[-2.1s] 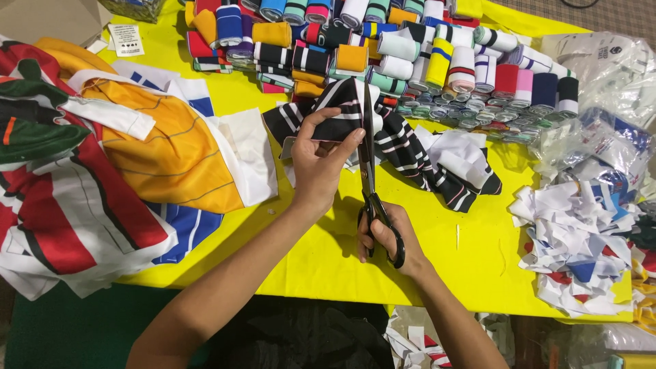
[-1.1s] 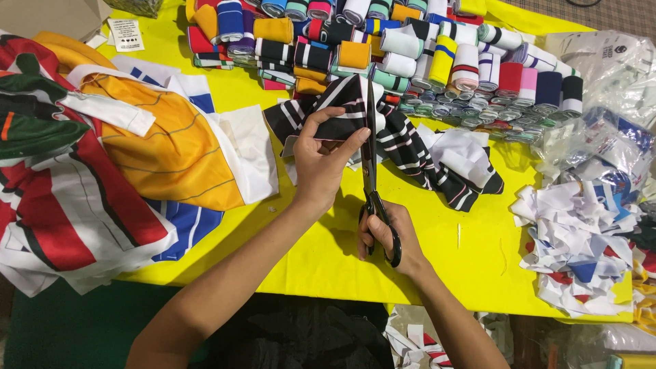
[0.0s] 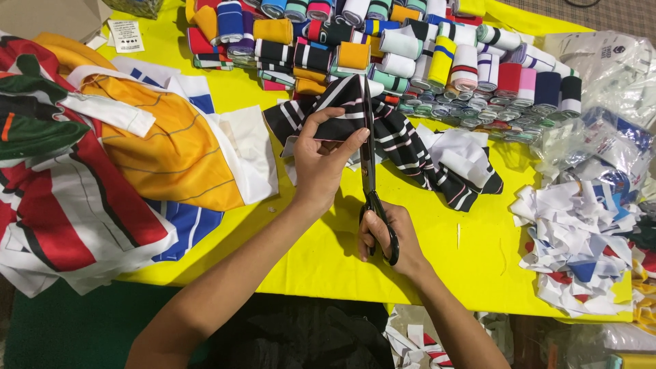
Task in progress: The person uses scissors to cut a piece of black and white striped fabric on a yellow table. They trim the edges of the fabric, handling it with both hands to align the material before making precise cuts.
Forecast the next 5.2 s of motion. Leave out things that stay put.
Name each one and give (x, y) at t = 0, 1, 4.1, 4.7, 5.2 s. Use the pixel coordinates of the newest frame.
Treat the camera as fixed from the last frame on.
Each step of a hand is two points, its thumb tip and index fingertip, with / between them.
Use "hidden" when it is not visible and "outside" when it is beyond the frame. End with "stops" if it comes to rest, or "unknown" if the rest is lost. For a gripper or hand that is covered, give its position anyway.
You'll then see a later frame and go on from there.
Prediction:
black and white striped fabric piece: (344, 107) (341, 107) (321, 108) (321, 108) (332, 89)
left hand: (366, 133)/(343, 110) (358, 122)/(338, 101) (324, 142)/(337, 84) (324, 142)/(335, 86) (323, 104)/(304, 100)
right hand: (365, 212)/(363, 238) (368, 213)/(365, 236) (390, 219)/(382, 232) (386, 217)/(384, 234) (386, 204)/(373, 225)

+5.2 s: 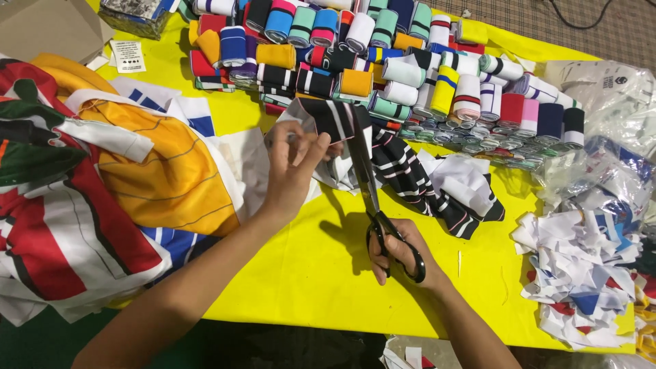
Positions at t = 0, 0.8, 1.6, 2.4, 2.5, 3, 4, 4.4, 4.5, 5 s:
black-handled scissors: (373, 209) (333, 199) (367, 198) (367, 203) stops
black and white striped fabric piece: (332, 120) (305, 106) (339, 106) (328, 124) stops
left hand: (323, 135)/(304, 128) (314, 118)/(306, 112) (342, 120)/(342, 105) (340, 142)/(332, 97) (339, 144)/(333, 99) (341, 149)/(333, 94) (341, 151)/(331, 94) (345, 162)/(334, 95) stops
right hand: (385, 237)/(372, 256) (321, 237)/(324, 244) (378, 230)/(364, 239) (378, 238)/(371, 248) (379, 238)/(371, 249) (380, 239)/(373, 249) (377, 241)/(369, 250) stops

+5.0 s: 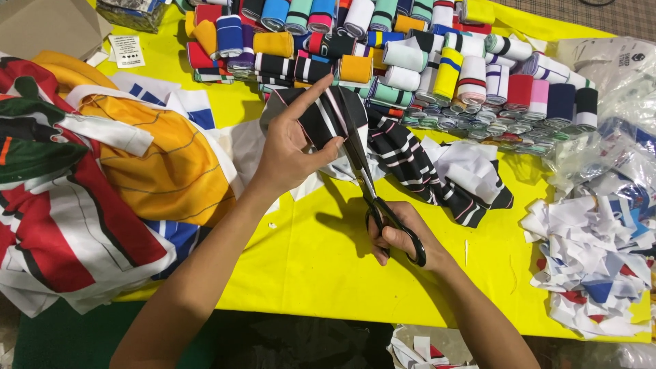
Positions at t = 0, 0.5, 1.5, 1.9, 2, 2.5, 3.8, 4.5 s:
left hand: (347, 151)/(335, 79) (345, 152)/(335, 79) (341, 139)/(332, 79) (340, 138)/(331, 79) (340, 138)/(331, 78) (337, 140)/(329, 77) (337, 137)/(327, 75) (325, 118)/(337, 137)
right hand: (384, 231)/(372, 240) (379, 232)/(373, 241) (374, 230)/(374, 241) (373, 229)/(374, 242) (375, 230)/(373, 241) (378, 234)/(371, 242) (369, 229)/(371, 243) (381, 223)/(367, 236)

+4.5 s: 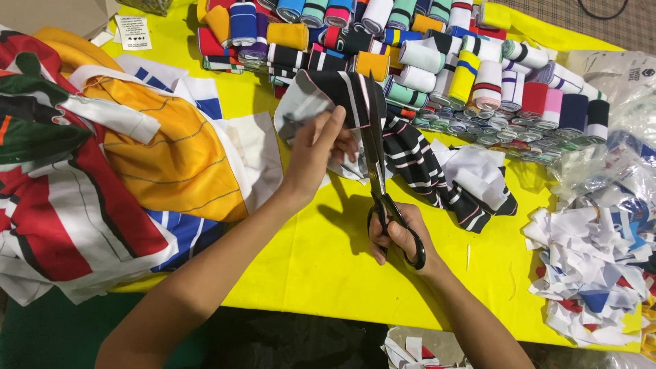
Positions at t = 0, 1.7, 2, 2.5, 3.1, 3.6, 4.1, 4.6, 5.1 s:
left hand: (341, 114)/(349, 133) (357, 131)/(352, 138) (358, 132)/(351, 138) (359, 133)/(353, 138) (360, 132)/(354, 136) (361, 135)/(357, 139) (363, 137)/(356, 143) (344, 119)/(331, 91) (350, 128)/(331, 87)
right hand: (390, 223)/(374, 235) (379, 238)/(369, 240) (379, 237)/(370, 242) (375, 231)/(369, 242) (373, 231)/(368, 242) (377, 232)/(366, 242) (374, 229)/(368, 242) (367, 231)/(367, 247) (376, 238)/(367, 243)

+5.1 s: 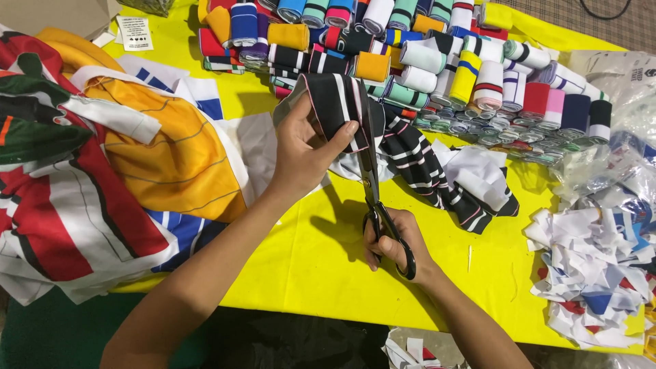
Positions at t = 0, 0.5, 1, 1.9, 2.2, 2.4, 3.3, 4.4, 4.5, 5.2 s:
left hand: (351, 129)/(332, 87) (352, 127)/(336, 87) (354, 129)/(337, 87) (357, 127)/(348, 99) (360, 126)/(357, 115) (362, 126)/(359, 119) (365, 128)/(360, 124) (363, 128)/(360, 124) (361, 129)/(359, 123) (358, 121)/(352, 104)

